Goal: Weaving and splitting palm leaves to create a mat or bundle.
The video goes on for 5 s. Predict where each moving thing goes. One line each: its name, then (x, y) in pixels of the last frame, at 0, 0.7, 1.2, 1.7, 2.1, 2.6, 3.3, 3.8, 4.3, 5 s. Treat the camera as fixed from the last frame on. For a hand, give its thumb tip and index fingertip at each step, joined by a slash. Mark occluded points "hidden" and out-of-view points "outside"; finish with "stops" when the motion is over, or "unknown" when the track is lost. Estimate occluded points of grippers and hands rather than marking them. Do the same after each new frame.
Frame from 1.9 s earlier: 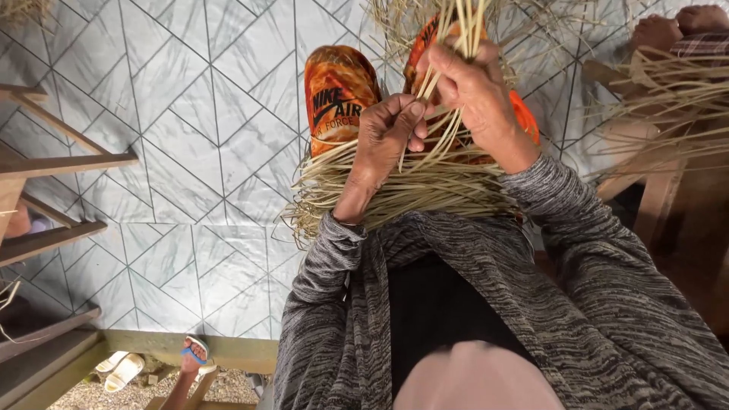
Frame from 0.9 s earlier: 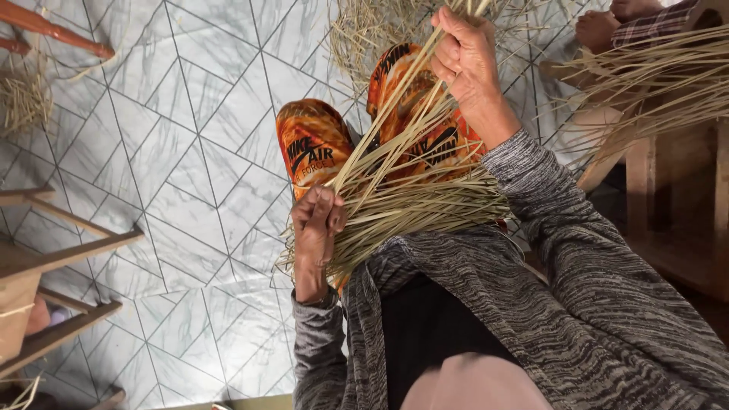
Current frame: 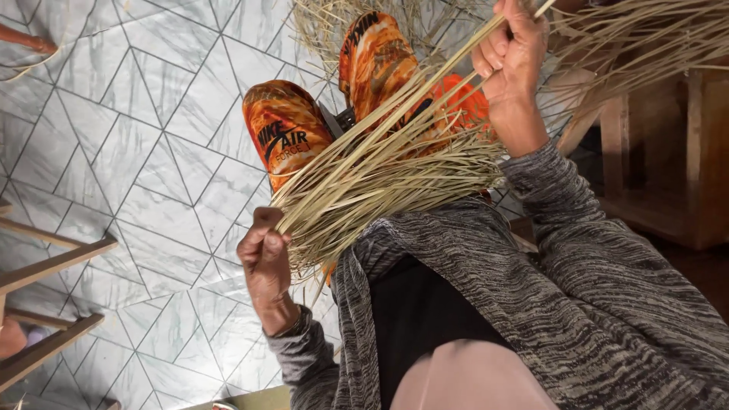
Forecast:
few pale palm leaf strips: (416, 100) (420, 181) (401, 212) (382, 227) hidden hidden hidden hidden hidden hidden
long thin palm leaf strips: hidden hidden hidden (341, 136) (333, 144) (314, 150) (289, 158) (308, 124) (328, 109) (362, 98)
left hand: (278, 235)/(278, 226) (294, 268)/(295, 264) (279, 269)/(279, 265) (273, 270)/(271, 267) (248, 265)/(247, 260) (292, 202)/(293, 196) (264, 169)/(270, 170) (236, 178)/(242, 177) (226, 179)/(231, 177) (369, 103)/(370, 82)
right hand: outside/(495, 16) (532, 94)/(525, 110) (530, 119)/(536, 145) (452, 59)/(451, 48) (330, 149)/(324, 138) (313, 144)/(320, 148) (314, 147)/(313, 142) (383, 65)/(380, 56) (421, 40)/(423, 38) (396, 82)/(396, 82)

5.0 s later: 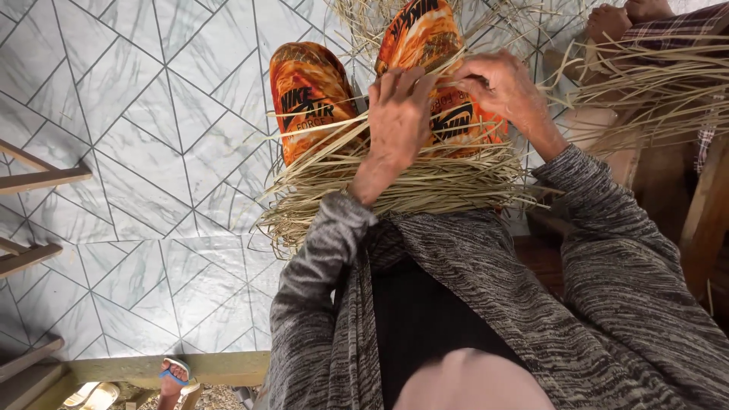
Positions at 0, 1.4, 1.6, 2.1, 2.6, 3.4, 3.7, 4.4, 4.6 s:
knife with purple handle: hidden hidden hidden (364, 69) (401, 33) (403, 45) (423, 35) (415, 48) (415, 48)
long thin palm leaf strips: (416, 89) (366, 91) (355, 94) (347, 92) (349, 91) (369, 86) (374, 82) (376, 87) (375, 87)
left hand: (421, 96)/(431, 75) (358, 104)/(365, 106) (352, 103)/(365, 102) (345, 105)/(356, 110) (344, 105)/(357, 109) (362, 111)/(369, 123) (364, 111)/(371, 124) (369, 113)/(379, 117) (367, 113)/(377, 120)
right hand: (454, 81)/(454, 81) (402, 89)/(392, 93) (367, 114)/(377, 121) (369, 92)/(364, 91) (371, 19)/(369, 11) (381, 49)/(392, 62) (392, 22)/(412, 48) (391, 30)/(403, 59) (392, 32)/(402, 62)

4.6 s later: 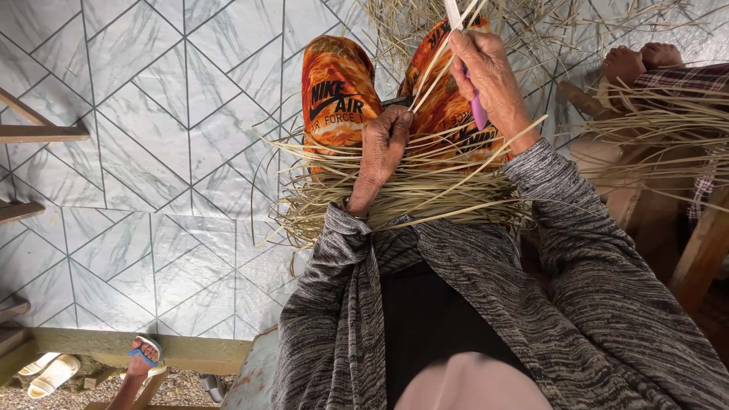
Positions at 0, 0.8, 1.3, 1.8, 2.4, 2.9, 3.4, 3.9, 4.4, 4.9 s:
knife with purple handle: (465, 59) (452, 81) (456, 85) (488, 79) (459, 83) (590, 46) (620, 62) (633, 86) (650, 118) (484, 87)
long thin palm leaf strips: (421, 91) (431, 94) (435, 94) (415, 95) (427, 99) (477, 80) (479, 92) (472, 63) (492, 87) (461, 86)
left hand: (407, 115)/(415, 124) (422, 104)/(434, 113) (424, 108)/(429, 114) (404, 102)/(410, 114) (414, 112)/(427, 113) (400, 123)/(410, 130) (394, 106)/(398, 116) (384, 97)/(396, 107) (367, 95)/(379, 102) (431, 107)/(444, 111)
right hand: (453, 40)/(454, 70) (439, 69)/(446, 97) (449, 67)/(453, 99) (467, 67)/(473, 81) (436, 80)/(439, 91) (570, 8)/(589, 9) (627, 28)/(610, 50) (549, 63)/(551, 66) (687, 93)/(649, 110) (451, 94)/(447, 93)

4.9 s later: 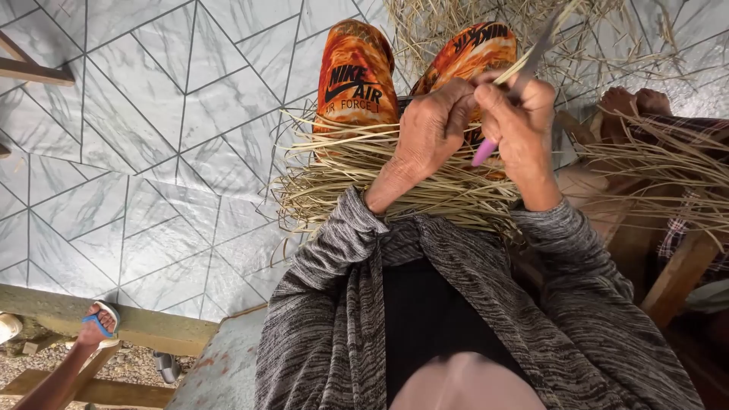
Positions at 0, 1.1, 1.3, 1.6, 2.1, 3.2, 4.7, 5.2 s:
knife with purple handle: (518, 85) (534, 87) (539, 83) (512, 107) (449, 121) (451, 64) (636, 168) (545, 219)
long thin palm leaf strips: (496, 82) (464, 81) (460, 75) (400, 79) (426, 97) (437, 92) (510, 162) (415, 206)
left hand: (461, 99)/(473, 104) (443, 87)/(454, 72) (412, 78)/(425, 65) (416, 93)/(434, 93) (427, 128)/(447, 137) (404, 153)/(417, 162) (331, 195)/(333, 205) (299, 207)/(303, 203)
right hand: (484, 88)/(480, 86) (519, 72)/(506, 76) (534, 65)/(520, 70) (508, 63)/(504, 56) (421, 91)/(417, 98) (441, 20)/(450, 33) (659, 129)/(668, 134) (529, 199)/(540, 230)

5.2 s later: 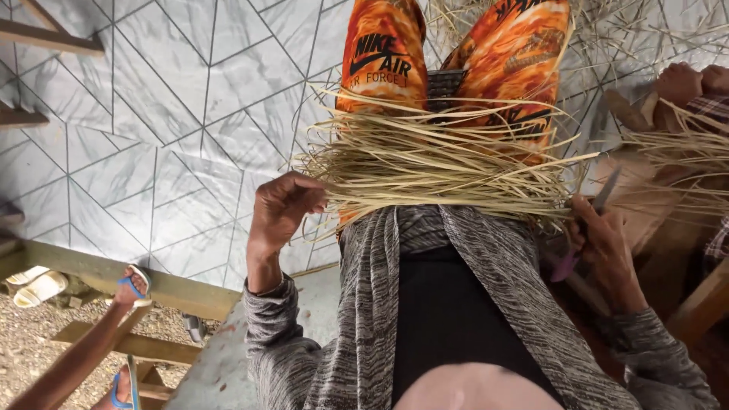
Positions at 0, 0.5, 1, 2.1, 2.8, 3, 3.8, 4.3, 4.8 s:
knife with purple handle: (589, 216) (698, 201) (462, 68) (460, 93) (455, 115) (464, 109) (481, 105) (540, 71) (631, 45)
long thin palm leaf strips: (444, 196) (428, 188) hidden hidden hidden hidden hidden hidden hidden
long thin palm leaf strips: hidden hidden (422, 103) (405, 92) (408, 84) (422, 86) (427, 80) (458, 68) (507, 42)
left hand: (321, 192)/(326, 188) (290, 176)/(293, 171) (441, 139)/(420, 114) (405, 93)/(406, 113) (402, 85)/(410, 100) (406, 81)/(411, 96) (411, 80)/(410, 79) (411, 83)/(410, 73) (419, 81)/(425, 89)
right hand: (573, 194)/(581, 229) (655, 191)/(661, 213) (434, 94)/(441, 76) (419, 104)/(427, 95) (424, 93)/(435, 90) (433, 90)/(439, 81) (447, 83)/(453, 88) (528, 36)/(517, 36) (617, 19)/(606, 13)

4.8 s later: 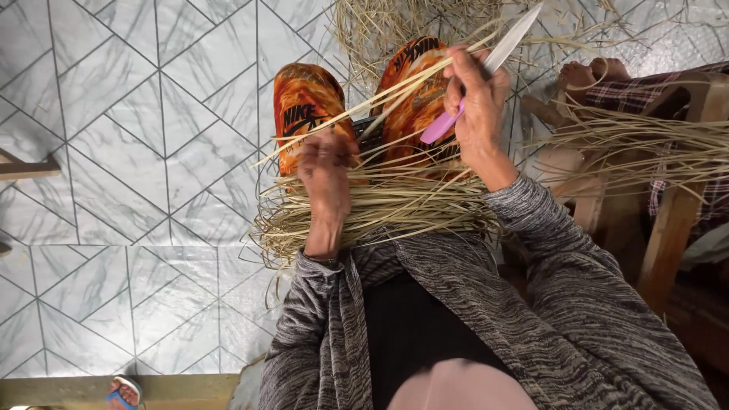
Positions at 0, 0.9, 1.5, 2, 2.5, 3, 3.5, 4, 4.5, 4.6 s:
knife with purple handle: (478, 77) (432, 154) (467, 120) (498, 94) (486, 99) (561, 50) (488, 106) (511, 68) (506, 54) (485, 70)
long thin palm leaf strips: (387, 95) (429, 115) (409, 109) (437, 108) (444, 107) (462, 80) (455, 87) (435, 102) (418, 105) (414, 106)
left hand: (330, 139)/(336, 144) (421, 123)/(431, 116) (402, 119)/(413, 120) (414, 135)/(424, 142) (415, 137)/(428, 144) (381, 143)/(391, 151) (442, 110)/(450, 97) (428, 124)/(436, 139) (412, 123)/(423, 140) (409, 121)/(421, 138)
right hand: (460, 62)/(452, 58) (412, 145)/(422, 163) (446, 111)/(444, 101) (470, 81)/(459, 71) (456, 86)/(461, 101) (535, 22)/(537, 47) (451, 91)/(451, 103) (482, 48)/(485, 66) (486, 30)/(479, 38) (465, 54)/(462, 58)

